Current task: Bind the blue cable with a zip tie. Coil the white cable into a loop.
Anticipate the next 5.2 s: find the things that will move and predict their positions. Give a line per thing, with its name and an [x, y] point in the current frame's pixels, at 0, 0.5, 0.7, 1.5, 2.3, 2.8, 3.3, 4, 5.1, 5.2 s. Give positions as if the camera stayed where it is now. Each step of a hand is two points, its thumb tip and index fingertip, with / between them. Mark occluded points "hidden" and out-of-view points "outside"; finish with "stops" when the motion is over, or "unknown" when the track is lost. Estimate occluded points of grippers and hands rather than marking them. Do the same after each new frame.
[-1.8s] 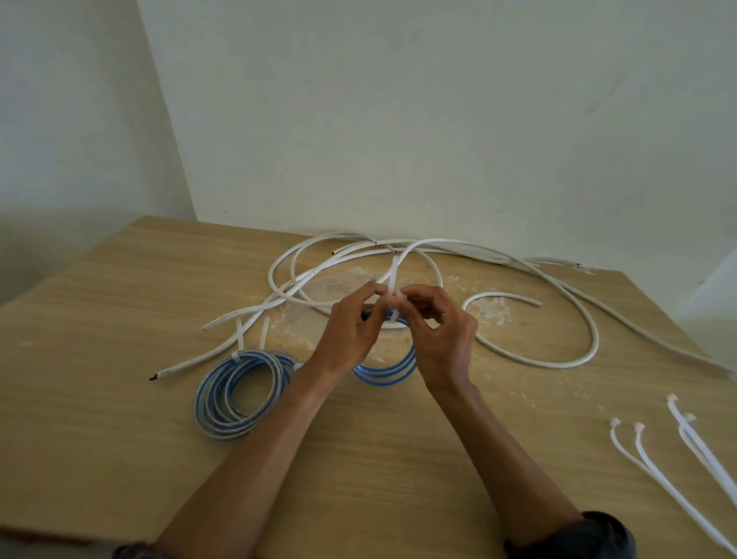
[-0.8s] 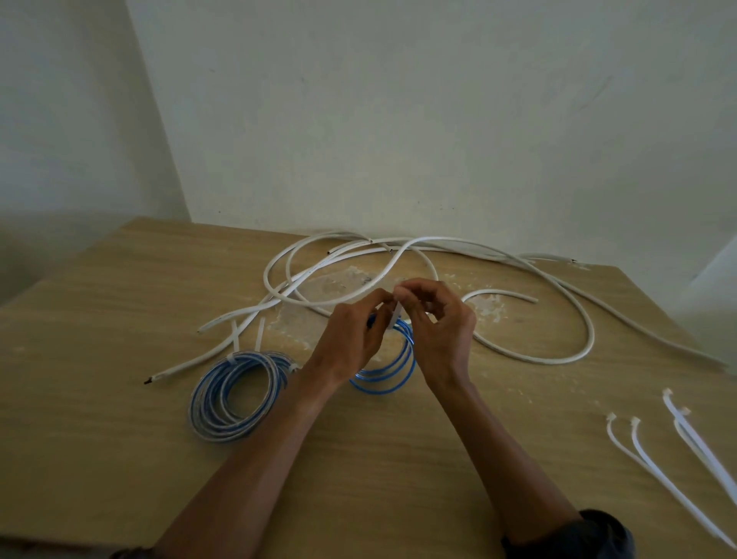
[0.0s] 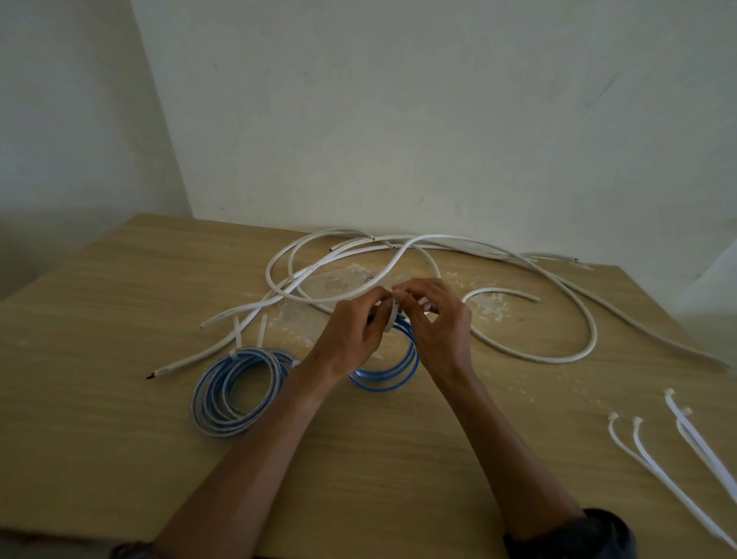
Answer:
small blue cable coil: [383, 354] [392, 370] [395, 365] [394, 383] [404, 392] [411, 396] [395, 382] [231, 383] [261, 379] [261, 379]
white zip tie: [394, 313] [404, 319] [404, 322] [419, 323] [440, 326] [442, 314] [426, 295] [283, 318] [295, 331] [295, 331]
long white cable: [488, 246] [488, 246] [488, 246] [488, 246] [488, 246] [488, 246] [488, 246] [488, 246] [447, 222] [452, 200]
left hand: [393, 300]/[400, 303] [400, 306]/[407, 307] [395, 297]/[411, 307] [413, 316]/[420, 329] [427, 338]/[426, 359] [438, 331]/[432, 358] [420, 312]/[416, 345] [270, 323]/[262, 341] [351, 282]/[343, 282] [346, 258]/[336, 266]
right hand: [399, 294]/[396, 291] [408, 293]/[405, 298] [405, 294]/[402, 299] [422, 283]/[421, 290] [454, 274]/[449, 283] [455, 275]/[447, 286] [446, 273]/[439, 283] [271, 360]/[288, 353] [396, 246]/[398, 233] [421, 217]/[421, 203]

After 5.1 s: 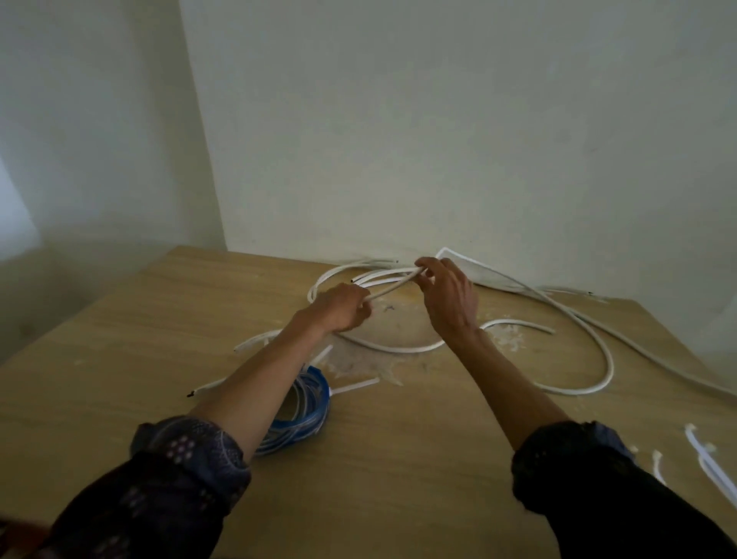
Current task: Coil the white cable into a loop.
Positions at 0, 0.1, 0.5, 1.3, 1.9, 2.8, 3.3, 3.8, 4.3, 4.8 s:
long white cable: [463, 257] [467, 237] [480, 211] [430, 234] [410, 235] [387, 262] [396, 273] [364, 277] [402, 302] [402, 299]
left hand: [372, 311]/[365, 311] [368, 289]/[359, 296] [355, 232]/[340, 258] [337, 246]/[349, 270] [372, 254]/[362, 247] [310, 201]/[313, 220] [340, 232]/[335, 257] [298, 228]/[303, 231] [346, 243]/[351, 263] [340, 254]/[349, 279]
right hand: [415, 278]/[417, 267] [438, 253]/[438, 240] [521, 222]/[524, 211] [448, 257]/[440, 255] [402, 248]/[422, 260] [464, 254]/[469, 255] [461, 261]/[456, 260] [497, 278]/[495, 267] [468, 300]/[475, 301] [371, 321]/[437, 275]

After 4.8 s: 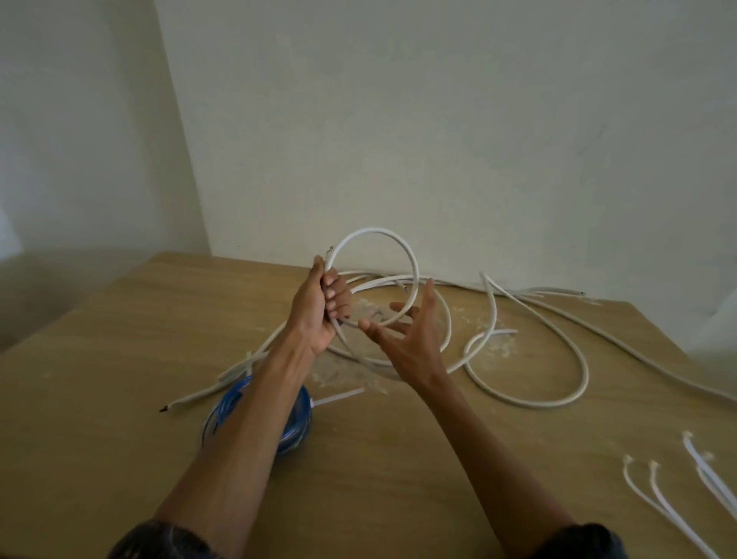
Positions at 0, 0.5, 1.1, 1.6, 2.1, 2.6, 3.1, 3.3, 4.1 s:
long white cable: [382, 305] [381, 310] [389, 299] [349, 299] [370, 313] [388, 301] [384, 288] [386, 292] [403, 315]
left hand: [321, 258]/[330, 284] [322, 266]/[337, 277] [328, 274]/[364, 275] [296, 260]/[297, 266] [327, 273]/[324, 283] [335, 283]/[333, 289] [300, 274]/[303, 277] [313, 279]/[315, 284] [377, 263]/[395, 280]
right hand: [352, 328]/[423, 279] [385, 350]/[388, 338] [378, 328]/[378, 326] [403, 327]/[424, 339] [444, 277]/[444, 263] [439, 228]/[433, 225] [510, 206]/[485, 225] [504, 216]/[473, 257] [413, 229]/[398, 239]

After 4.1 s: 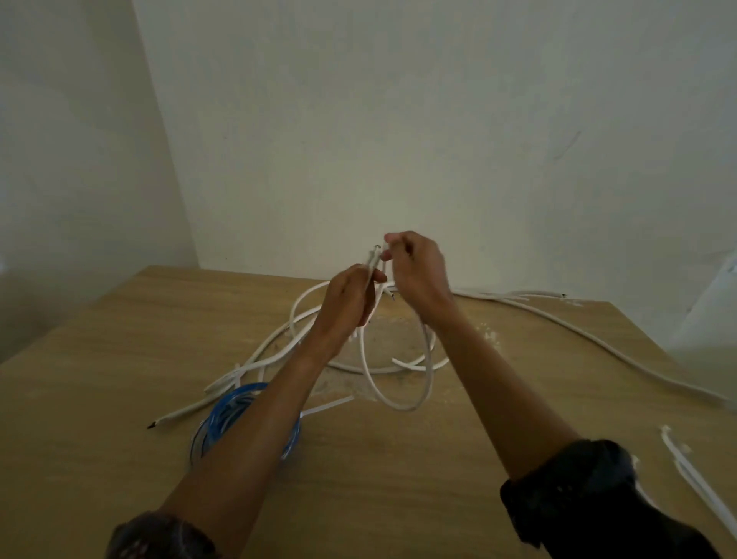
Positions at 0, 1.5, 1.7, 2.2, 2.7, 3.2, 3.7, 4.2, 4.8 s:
long white cable: [388, 323] [326, 300] [326, 304] [358, 328] [331, 305] [362, 323] [361, 328] [360, 323] [354, 309]
left hand: [361, 272]/[379, 289] [261, 264]/[262, 284] [261, 274]/[263, 295] [303, 279]/[303, 303] [266, 264]/[271, 290] [310, 274]/[322, 294] [319, 277]/[322, 299] [311, 272]/[305, 295] [294, 279]/[297, 298]
right hand: [394, 238]/[381, 248] [457, 305]/[450, 318] [466, 311]/[454, 325] [375, 284]/[378, 285] [387, 287]/[392, 286] [387, 281]/[387, 273] [389, 281]/[381, 257] [390, 287]/[390, 285] [394, 354]/[392, 353]

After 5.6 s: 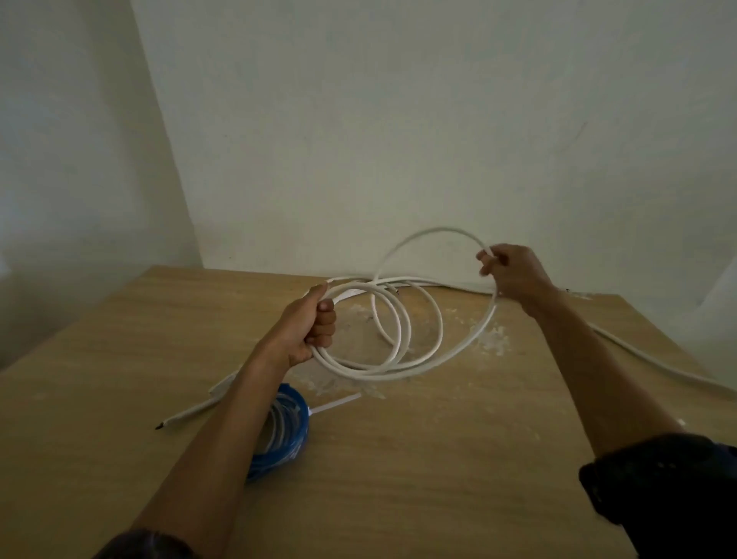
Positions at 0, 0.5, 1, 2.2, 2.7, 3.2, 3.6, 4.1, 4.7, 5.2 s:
long white cable: [378, 323] [379, 309] [385, 321] [382, 316] [388, 323] [392, 333] [395, 331] [396, 335] [395, 333] [384, 331]
left hand: [325, 288]/[319, 309] [329, 296]/[330, 309] [341, 293]/[344, 305] [349, 265]/[350, 287] [353, 274]/[357, 295] [351, 287]/[349, 301] [354, 279]/[345, 304] [362, 287]/[352, 304] [354, 260]/[353, 302] [325, 283]/[331, 314]
right hand: [487, 259]/[482, 263] [483, 227]/[483, 228] [442, 246]/[442, 229] [430, 278]/[409, 284] [430, 261]/[417, 265] [417, 272]/[407, 263] [413, 268]/[403, 262] [408, 274]/[396, 272] [429, 271]/[409, 279] [462, 370]/[485, 362]

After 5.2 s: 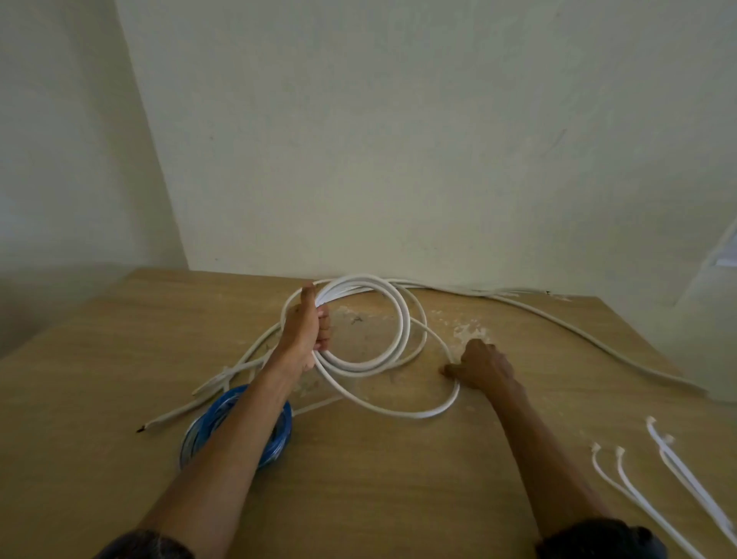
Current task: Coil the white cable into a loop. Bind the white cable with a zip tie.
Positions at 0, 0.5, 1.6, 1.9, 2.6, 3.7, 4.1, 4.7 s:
long white cable: [367, 332] [372, 337] [388, 343] [389, 349] [391, 361] [428, 374] [462, 403] [460, 405]
left hand: [309, 285]/[314, 315] [323, 287]/[324, 324] [362, 299]/[353, 325] [362, 285]/[359, 327] [369, 297]/[374, 320] [397, 315]/[408, 345] [436, 336]/[438, 362] [430, 342]/[434, 367]
right hand: [444, 370]/[467, 362] [430, 292]/[426, 282] [419, 294]/[406, 280] [410, 295]/[395, 284] [383, 325]/[390, 295] [429, 320]/[427, 332] [555, 441]/[581, 428] [580, 455]/[602, 438]

